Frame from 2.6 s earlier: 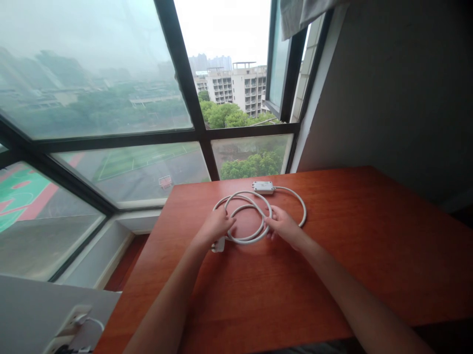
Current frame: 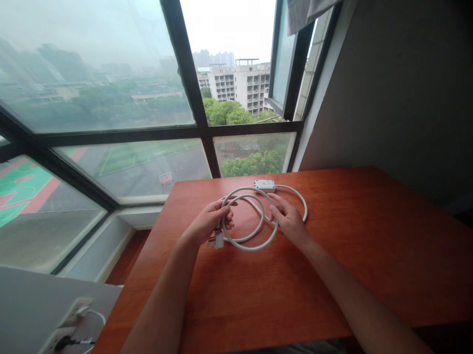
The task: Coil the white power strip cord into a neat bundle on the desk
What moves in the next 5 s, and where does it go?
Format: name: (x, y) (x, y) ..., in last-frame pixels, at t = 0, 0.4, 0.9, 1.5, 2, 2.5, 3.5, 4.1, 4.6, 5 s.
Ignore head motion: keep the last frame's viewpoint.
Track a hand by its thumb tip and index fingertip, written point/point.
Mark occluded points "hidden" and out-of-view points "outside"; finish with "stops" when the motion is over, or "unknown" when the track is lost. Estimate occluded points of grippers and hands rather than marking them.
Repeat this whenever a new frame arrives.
left hand: (235, 207)/(237, 206) (235, 208)/(238, 207) (235, 206)/(238, 203) (239, 213)/(245, 214) (243, 214)/(245, 222) (236, 205)/(229, 214) (235, 198)/(231, 205) (244, 212)/(246, 211) (234, 214)/(234, 214) (234, 219)/(236, 217)
right hand: (270, 207)/(265, 197) (273, 207)/(268, 196) (272, 205)/(268, 198) (272, 206)/(265, 205) (269, 209)/(264, 210) (278, 198)/(273, 203) (271, 206)/(265, 205) (280, 202)/(282, 206) (274, 205)/(266, 204) (269, 208)/(264, 202)

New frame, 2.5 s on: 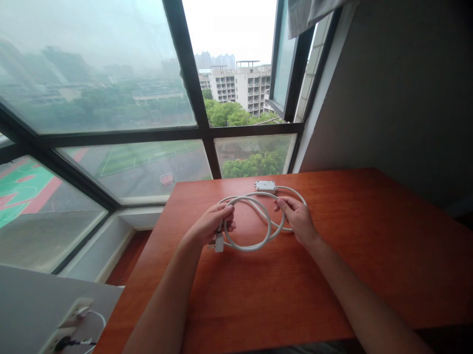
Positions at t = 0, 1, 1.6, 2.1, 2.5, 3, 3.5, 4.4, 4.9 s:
white power strip with cord: (262, 214) (260, 213) (264, 215) (264, 216) (262, 217) (261, 217) (261, 216) (242, 228) (245, 225)
left hand: (237, 206)/(231, 215) (237, 200)/(232, 206) (246, 213)/(247, 212) (235, 215)/(235, 215) (236, 220)/(237, 218) (236, 224)/(237, 224) (237, 222)/(235, 224) (196, 239)/(197, 238) (201, 231)/(203, 234)
right hand: (279, 200)/(274, 205) (272, 207)/(266, 206) (281, 203)/(283, 207) (275, 206)/(267, 205) (270, 209)/(265, 203) (264, 216)/(262, 208) (264, 215)/(263, 210) (233, 251)/(239, 250) (239, 241)/(242, 239)

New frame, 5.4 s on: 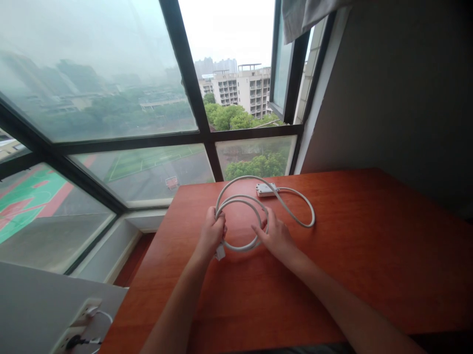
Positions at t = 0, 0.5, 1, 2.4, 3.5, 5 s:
white power strip with cord: (258, 213) (263, 212) (263, 212) (263, 213) (264, 215) (269, 214)
left hand: (226, 213)/(222, 218) (232, 213)/(228, 218) (232, 213)/(227, 219) (236, 214)/(230, 218) (233, 208)/(232, 213) (241, 213)/(243, 222)
right hand: (254, 225)/(261, 211) (266, 222)/(264, 217) (262, 220)/(262, 214) (268, 225)/(261, 208) (269, 223)/(260, 202) (268, 208)/(266, 216)

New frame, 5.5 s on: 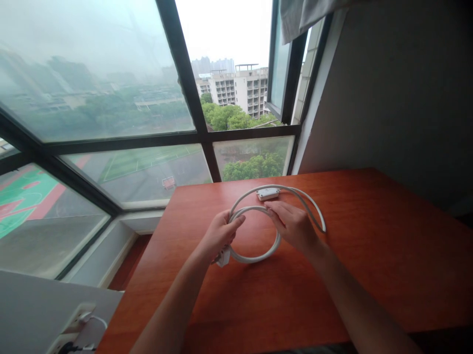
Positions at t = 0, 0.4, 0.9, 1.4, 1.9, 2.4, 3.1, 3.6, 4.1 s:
white power strip with cord: (266, 215) (260, 212) (260, 205) (262, 208) (258, 197) (264, 208) (277, 219) (283, 227) (277, 225)
left hand: (247, 217)/(238, 225) (234, 210)/(227, 219) (232, 196)/(224, 207) (243, 200)/(238, 213) (236, 193)/(238, 205) (246, 199)/(241, 206) (257, 205)/(253, 210) (260, 210)/(254, 218) (252, 211)/(247, 218)
right hand: (273, 213)/(265, 206) (290, 197)/(280, 196) (284, 198)/(275, 200) (288, 194)/(283, 201) (264, 169)/(267, 177) (285, 185)/(282, 193) (305, 186)/(293, 196) (265, 190)/(273, 194) (280, 174)/(278, 180)

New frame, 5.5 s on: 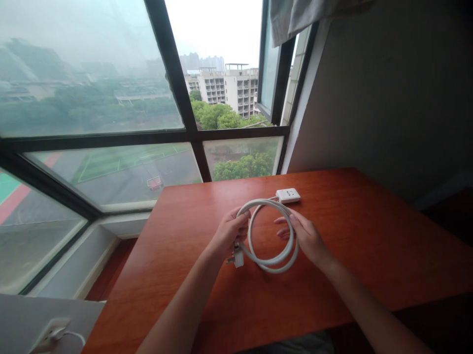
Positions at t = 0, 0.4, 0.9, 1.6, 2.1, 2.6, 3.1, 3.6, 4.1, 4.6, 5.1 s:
white power strip with cord: (269, 231) (263, 231) (272, 232) (273, 237) (274, 237) (273, 237) (273, 239) (273, 241) stops
left hand: (254, 214)/(246, 221) (247, 214)/(240, 219) (257, 228)/(256, 223) (252, 236)/(254, 235) (257, 235)/(253, 229) (256, 230)/(248, 228) (249, 230)/(246, 229) (249, 231)/(248, 233) (249, 229)/(248, 230) (248, 228)/(246, 228) (251, 231)/(241, 227)
right hand: (290, 215)/(280, 212) (274, 213)/(271, 216) (284, 216)/(283, 223) (287, 221)/(290, 226) (288, 223)/(290, 226) (289, 224)/(290, 226) (291, 213)/(290, 202) (285, 215)/(296, 210) (279, 241)/(281, 226) (282, 244)/(279, 223) (288, 243)/(285, 221)

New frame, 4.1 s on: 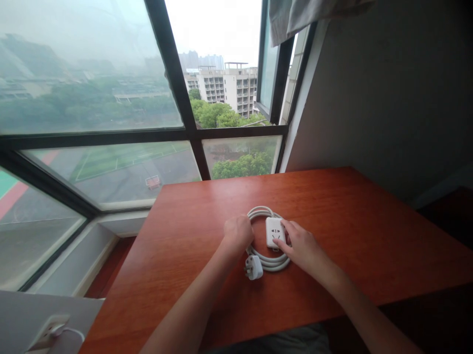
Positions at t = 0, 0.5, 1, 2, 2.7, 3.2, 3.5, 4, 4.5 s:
left hand: (247, 226)/(246, 228) (246, 225)/(244, 226) (249, 228)/(239, 224) (272, 266)/(268, 248) (276, 273)/(270, 255) (268, 275)/(269, 253) (267, 270)/(269, 254) (274, 256)/(269, 252) (267, 260)/(269, 254)
right hand: (277, 238)/(279, 223) (279, 241)/(277, 220) (285, 240)/(282, 218) (281, 245)/(278, 221) stops

